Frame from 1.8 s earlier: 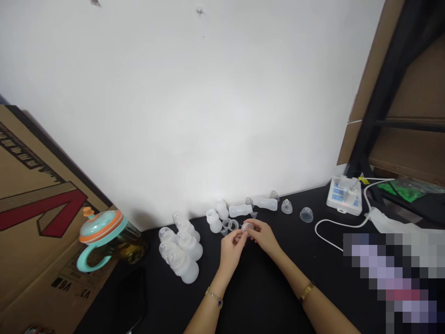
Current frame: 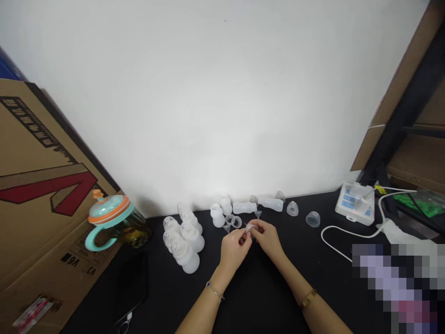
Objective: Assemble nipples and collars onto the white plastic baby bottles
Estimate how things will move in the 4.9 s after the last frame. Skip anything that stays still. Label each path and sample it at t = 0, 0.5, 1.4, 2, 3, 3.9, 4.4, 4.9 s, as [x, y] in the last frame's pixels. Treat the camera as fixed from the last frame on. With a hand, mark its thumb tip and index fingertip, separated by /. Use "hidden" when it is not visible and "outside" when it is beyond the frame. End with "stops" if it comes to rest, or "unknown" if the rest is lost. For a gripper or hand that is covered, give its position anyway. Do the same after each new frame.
left hand: [250, 234]/[251, 240] [249, 234]/[251, 238] [247, 233]/[250, 235] [248, 230]/[249, 230] [245, 226]/[246, 231] stops
right hand: [252, 228]/[247, 228] [251, 228]/[246, 227] [252, 228]/[247, 227] [252, 226]/[245, 217] [253, 224]/[245, 217] [254, 225]/[244, 223] stops

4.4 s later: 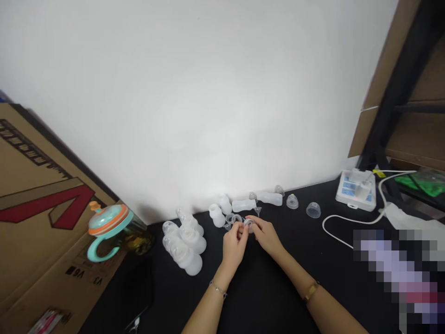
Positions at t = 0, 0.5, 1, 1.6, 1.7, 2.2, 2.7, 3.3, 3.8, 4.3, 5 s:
left hand: [247, 226]/[248, 230] [245, 225]/[246, 230] [244, 226]/[245, 230] [245, 226]/[246, 232] [245, 226]/[246, 232] [244, 226]/[245, 230] [243, 227]/[242, 227] stops
right hand: [253, 224]/[243, 219] [250, 224]/[244, 220] [248, 223]/[244, 219] [249, 223]/[243, 222] [249, 223]/[243, 223] [248, 224]/[241, 223] [248, 225]/[243, 221] [248, 225]/[246, 229] [247, 225]/[249, 233] [247, 227]/[247, 232] [247, 227]/[244, 224]

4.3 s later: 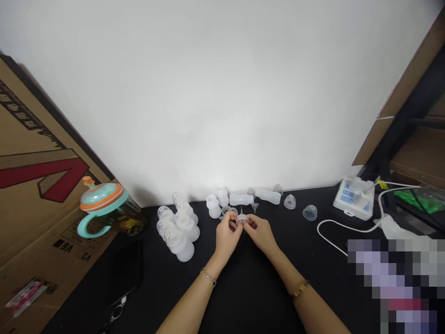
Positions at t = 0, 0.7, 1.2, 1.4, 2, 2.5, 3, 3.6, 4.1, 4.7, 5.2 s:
right hand: [244, 222]/[243, 226] [244, 221]/[241, 218] stops

